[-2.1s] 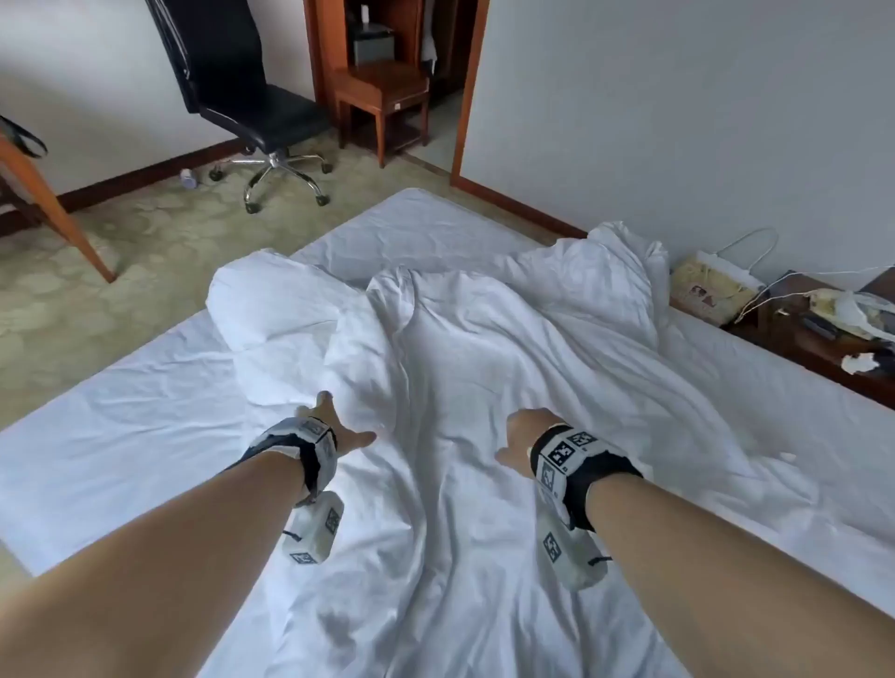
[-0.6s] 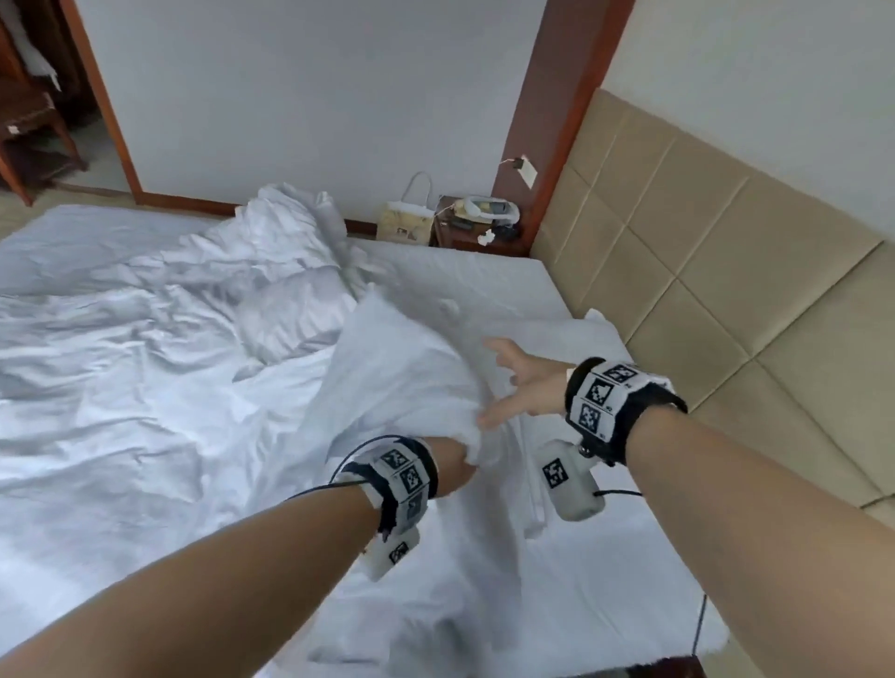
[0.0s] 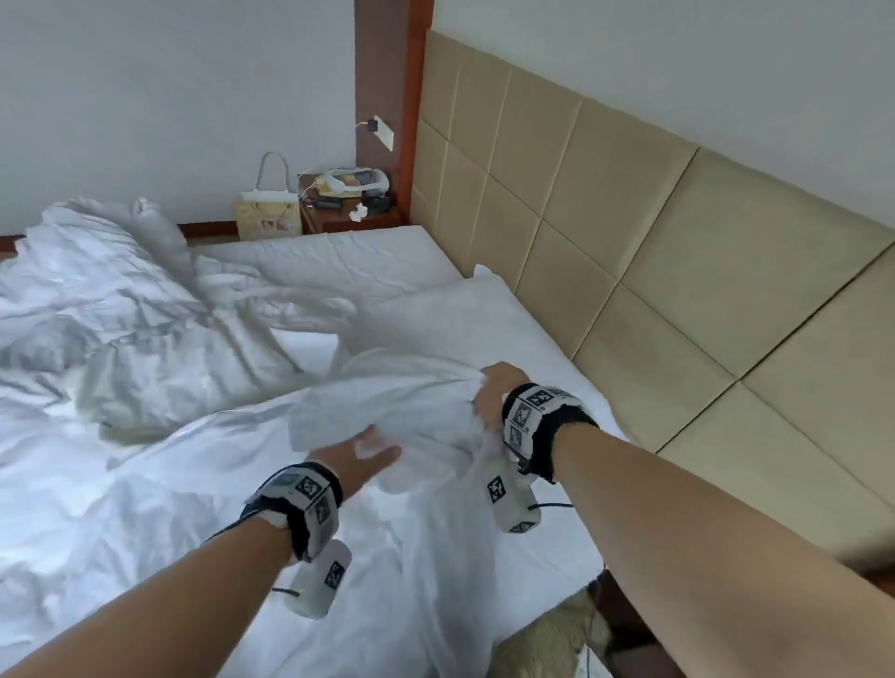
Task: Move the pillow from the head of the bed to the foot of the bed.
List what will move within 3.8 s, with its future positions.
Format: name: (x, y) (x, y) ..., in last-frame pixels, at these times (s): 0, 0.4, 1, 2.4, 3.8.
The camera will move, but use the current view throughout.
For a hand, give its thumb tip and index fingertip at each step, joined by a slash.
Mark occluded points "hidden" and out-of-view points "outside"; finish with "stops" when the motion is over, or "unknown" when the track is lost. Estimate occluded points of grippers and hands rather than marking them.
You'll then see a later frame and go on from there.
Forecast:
white duvet: (210, 412) (513, 413) (507, 394) outside hidden
left hand: (414, 449)/(370, 426) (667, 437)/(648, 418) (647, 460)/(630, 460) outside unknown
right hand: (477, 395)/(479, 406) (788, 447)/(798, 450) (680, 451)/(678, 446) (131, 541)/(170, 504) unknown

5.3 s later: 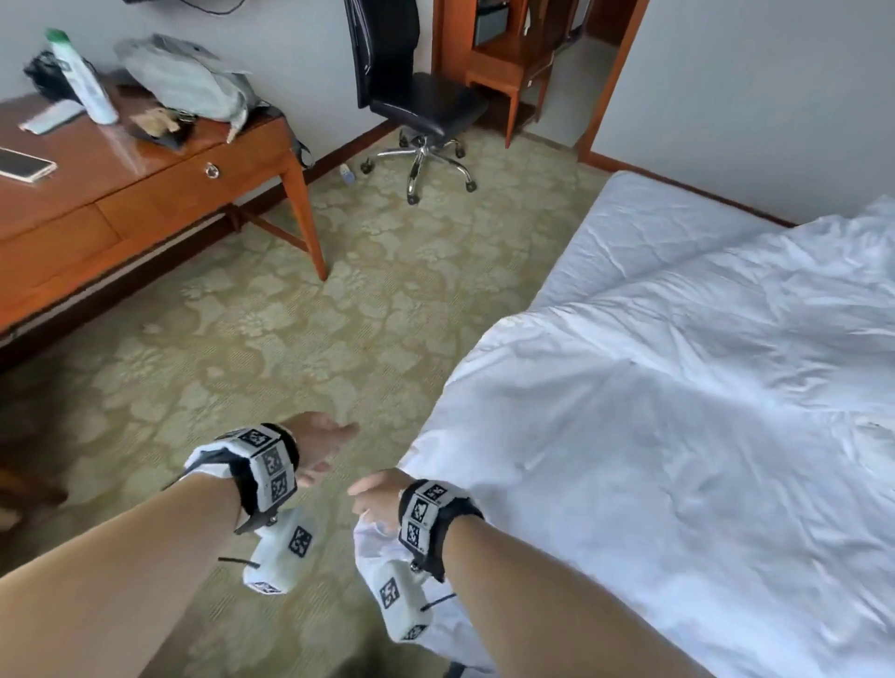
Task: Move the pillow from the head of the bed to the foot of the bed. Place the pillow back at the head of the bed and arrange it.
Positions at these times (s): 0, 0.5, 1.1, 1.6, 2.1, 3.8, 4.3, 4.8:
white duvet: (685, 447) (774, 374) (774, 374) (774, 374) (774, 374) (770, 227) (744, 150) (753, 162)
left hand: (361, 425)/(348, 439) (355, 332)/(349, 345) (452, 161)/(445, 167) (530, 128)/(525, 136) (621, 181)/(618, 186) (644, 109)/(643, 105) (670, 63)/(668, 62) (690, 61)/(686, 70)
right hand: (357, 505)/(347, 495) (397, 356)/(390, 354) (469, 196)/(468, 188) (549, 166)/(544, 168) (637, 287)/(629, 288) (700, 156)/(690, 169) (655, 51)/(653, 52) (702, 85)/(699, 92)

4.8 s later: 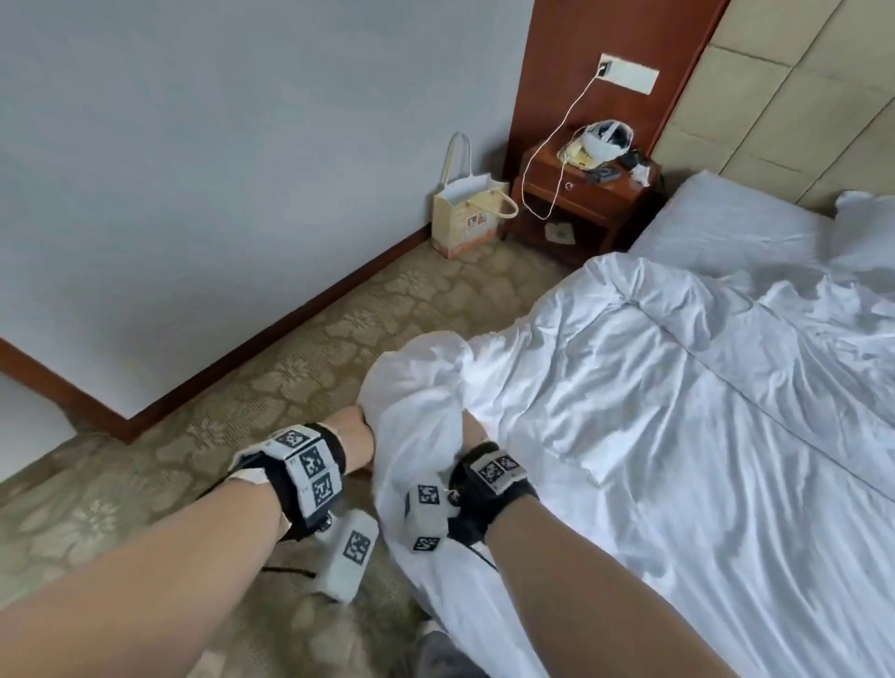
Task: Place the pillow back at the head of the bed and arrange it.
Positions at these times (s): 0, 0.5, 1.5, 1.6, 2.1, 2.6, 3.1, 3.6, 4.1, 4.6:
white duvet: (699, 461) (855, 486) (855, 486) (855, 486) (855, 486) (855, 486) (856, 468) (855, 419) (885, 394) outside
left hand: (376, 435)/(377, 439) (241, 292)/(242, 300) (532, 156)/(528, 161) (545, 159)/(542, 166) (654, 136)/(652, 129) (739, 186)/(738, 184) (778, 234)/(778, 229) (805, 239)/(797, 246) (789, 197)/(787, 208) (856, 129)/(846, 144)
right hand: (427, 417)/(419, 414) (234, 340)/(225, 331) (552, 181)/(553, 182) (563, 183)/(563, 185) (660, 202)/(660, 198) (754, 281)/(781, 320) (760, 300)/(773, 332) (778, 262)/(784, 259) (863, 279)/(852, 271) (842, 131)/(841, 137)

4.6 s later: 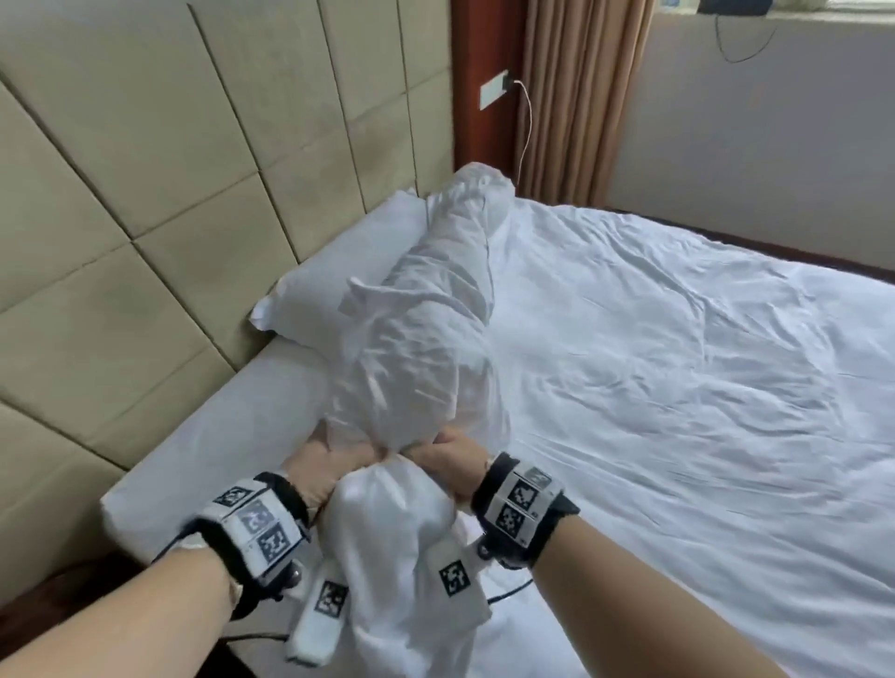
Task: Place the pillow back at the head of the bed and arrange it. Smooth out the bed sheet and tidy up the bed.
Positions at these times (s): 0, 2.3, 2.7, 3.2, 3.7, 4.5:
white duvet: (615, 377) (644, 448) stops
left hand: (400, 440)/(376, 429) (242, 659)/(241, 649) (386, 663)/(399, 626) outside outside outside
right hand: (383, 459)/(380, 452) outside outside outside outside unknown

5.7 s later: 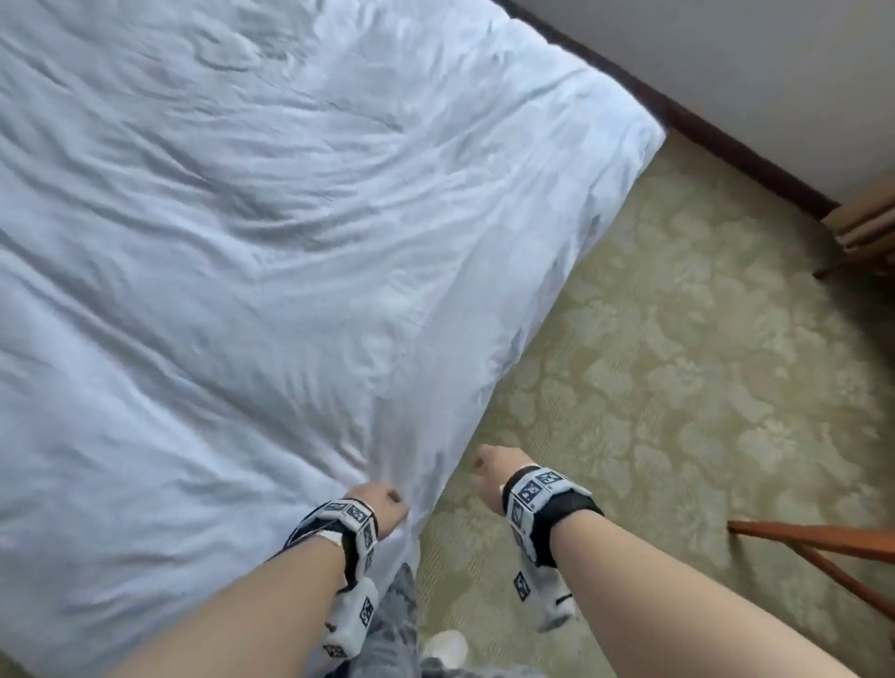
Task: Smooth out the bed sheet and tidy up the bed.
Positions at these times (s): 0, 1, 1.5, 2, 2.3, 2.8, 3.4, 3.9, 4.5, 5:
left hand: (407, 506)/(403, 508) (535, 188)/(496, 183) (558, 115)/(548, 128) (535, 106)/(503, 112) (629, 69)/(593, 72) (534, 28)/(507, 35) (484, 32)/(474, 45) outside outside outside
right hand: (477, 474)/(478, 466) (657, 175)/(647, 183) (581, 88)/(556, 86) (676, 81)/(678, 89) (684, 35)/(679, 39) outside/(608, 8) outside/(460, 9) outside outside outside

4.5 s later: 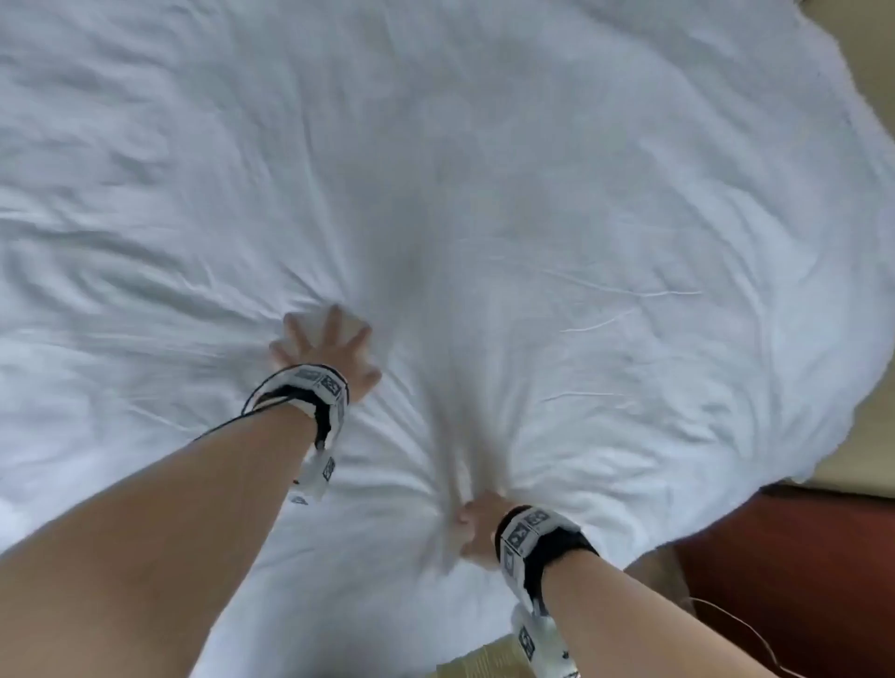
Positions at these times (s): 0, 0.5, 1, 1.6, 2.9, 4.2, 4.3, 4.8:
left hand: (382, 372)/(371, 329) (482, 483)/(473, 410) (636, 269)/(588, 237) (773, 398)/(750, 370) (536, 223)/(502, 184) (196, 344)/(49, 306) (191, 342)/(66, 303) outside
right hand: (464, 549)/(463, 512) (647, 293)/(639, 268) (798, 311)/(770, 280) (801, 310)/(844, 298) (553, 241)/(543, 190) (176, 254)/(178, 190) (107, 310)/(107, 239) outside

